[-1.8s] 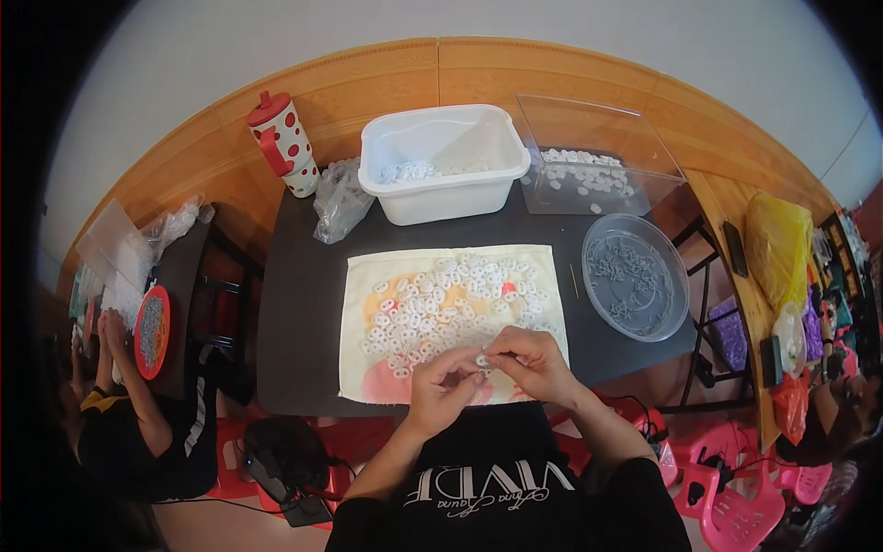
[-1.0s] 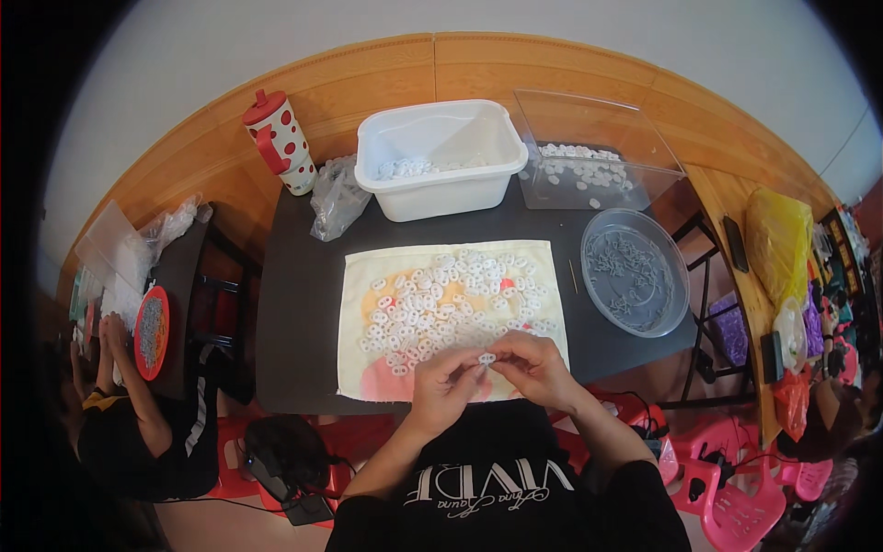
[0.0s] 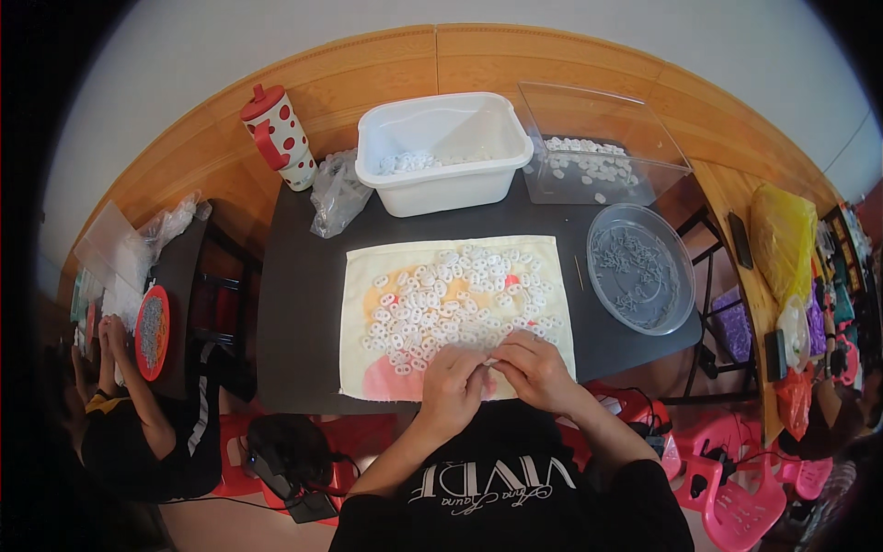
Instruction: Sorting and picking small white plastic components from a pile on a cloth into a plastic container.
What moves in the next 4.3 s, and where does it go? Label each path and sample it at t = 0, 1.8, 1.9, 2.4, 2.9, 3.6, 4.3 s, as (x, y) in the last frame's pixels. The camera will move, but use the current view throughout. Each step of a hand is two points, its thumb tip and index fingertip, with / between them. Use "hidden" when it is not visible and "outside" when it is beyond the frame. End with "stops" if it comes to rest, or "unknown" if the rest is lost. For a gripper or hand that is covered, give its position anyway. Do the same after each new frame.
white oval plastic piece: (491, 362) hidden (559, 223) hidden hidden hidden hidden
left hand: (479, 367)/(484, 356) (485, 373)/(488, 357) (485, 373)/(487, 357) (489, 375)/(491, 359) (484, 372)/(486, 355) (481, 372)/(489, 359) (505, 316)/(519, 300)
right hand: (501, 365)/(496, 355) (531, 330)/(530, 330) (575, 233)/(576, 232) (530, 303)/(527, 296) (515, 329)/(512, 318) (662, 291)/(659, 283) (656, 299)/(651, 292)

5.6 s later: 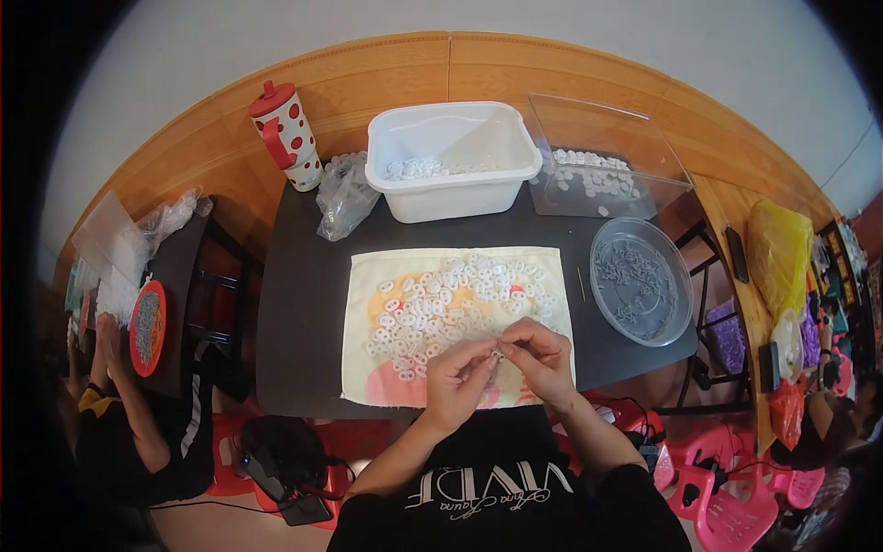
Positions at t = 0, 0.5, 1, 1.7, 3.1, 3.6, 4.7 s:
small translucent plastic piece: (494, 351) (491, 352) (490, 352) (491, 352) (476, 346) (473, 354) (478, 359)
left hand: (493, 362)/(496, 344) (489, 363)/(490, 345) (488, 362)/(490, 348) (488, 362)/(490, 348) (472, 355)/(470, 342) (465, 360)/(466, 347) (474, 367)/(473, 347)
right hand: (504, 349)/(502, 343) (503, 352)/(498, 347) (502, 353)/(496, 346) (503, 351)/(500, 346) (516, 346)/(509, 340) (497, 379)/(493, 371) (488, 355)/(485, 350)

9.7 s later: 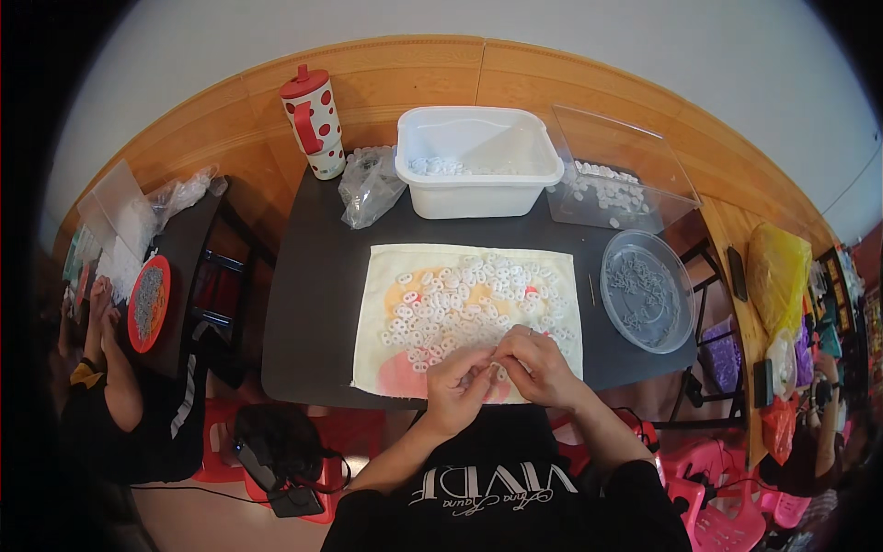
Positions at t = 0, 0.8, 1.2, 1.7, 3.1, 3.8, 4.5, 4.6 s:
small translucent plastic piece: (494, 362) (494, 357) (496, 358) (495, 359) (492, 359) (490, 357) (502, 368) (509, 376)
right hand: (505, 359)/(499, 358) (509, 362)/(512, 339) (508, 356)/(507, 338) (507, 365)/(499, 358) (519, 350)/(517, 344) (505, 385)/(506, 374) (532, 361)/(531, 357) (535, 353)/(534, 347)

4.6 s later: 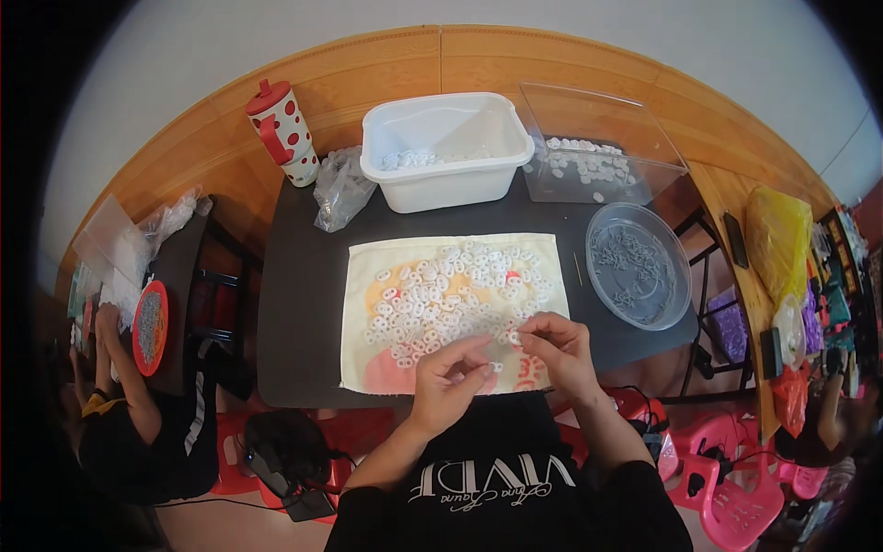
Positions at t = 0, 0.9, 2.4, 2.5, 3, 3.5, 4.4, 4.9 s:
white oval plastic piece: (513, 337) (497, 348) (496, 358) (496, 357) (494, 357) hidden hidden hidden
left hand: (485, 369)/(488, 339) (489, 369)/(495, 341) (483, 363)/(491, 349) (485, 364)/(493, 351) (483, 372)/(492, 361) (486, 376)/(494, 363) (488, 370)/(495, 352) (487, 373)/(491, 355)
right hand: (522, 341)/(519, 334) (508, 351)/(503, 344) (503, 361)/(500, 350) (505, 360)/(500, 351) (508, 366)/(501, 361) (511, 368)/(503, 364) (590, 191)/(590, 185) (512, 299)/(508, 292)

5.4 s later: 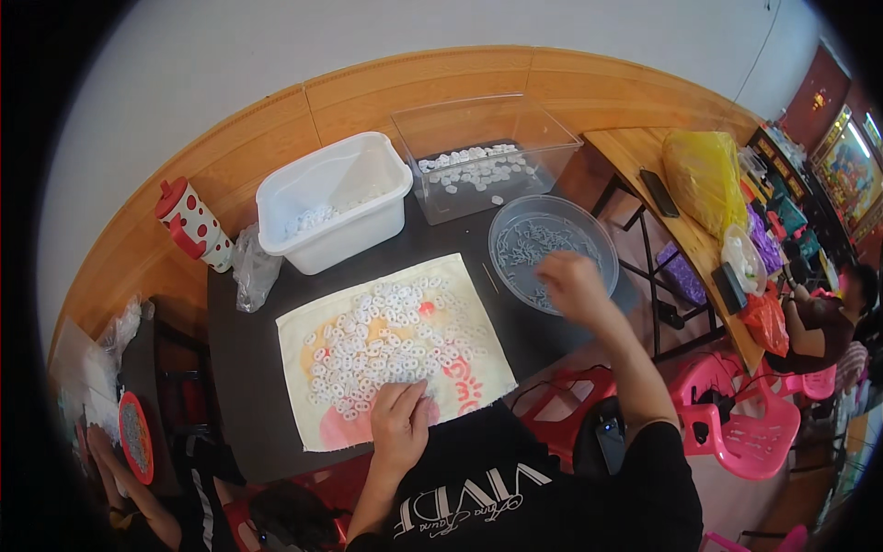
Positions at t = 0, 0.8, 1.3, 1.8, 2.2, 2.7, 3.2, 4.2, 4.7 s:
small translucent plastic piece: hidden hidden hidden (446, 360) (431, 370) (428, 374) (430, 376) (432, 372) (422, 370)
small gray pin: hidden hidden (476, 320) (445, 348) (432, 360) (429, 366) (430, 371) hidden hidden
left hand: (425, 401)/(422, 385) (420, 378)/(421, 364) (451, 349)/(444, 340) (436, 363)/(437, 355) (425, 379)/(426, 365) (423, 382)/(422, 367) (425, 384)/(423, 369) (426, 379)/(424, 370) (416, 376)/(420, 369)
right hand: (543, 284)/(534, 277) (566, 276)/(559, 272) (485, 323)/(482, 319) (455, 352)/(448, 344) (442, 364)/(434, 358) (437, 371)/(431, 368) (437, 373)/(439, 374) (442, 381)/(439, 377) (482, 345)/(479, 342)

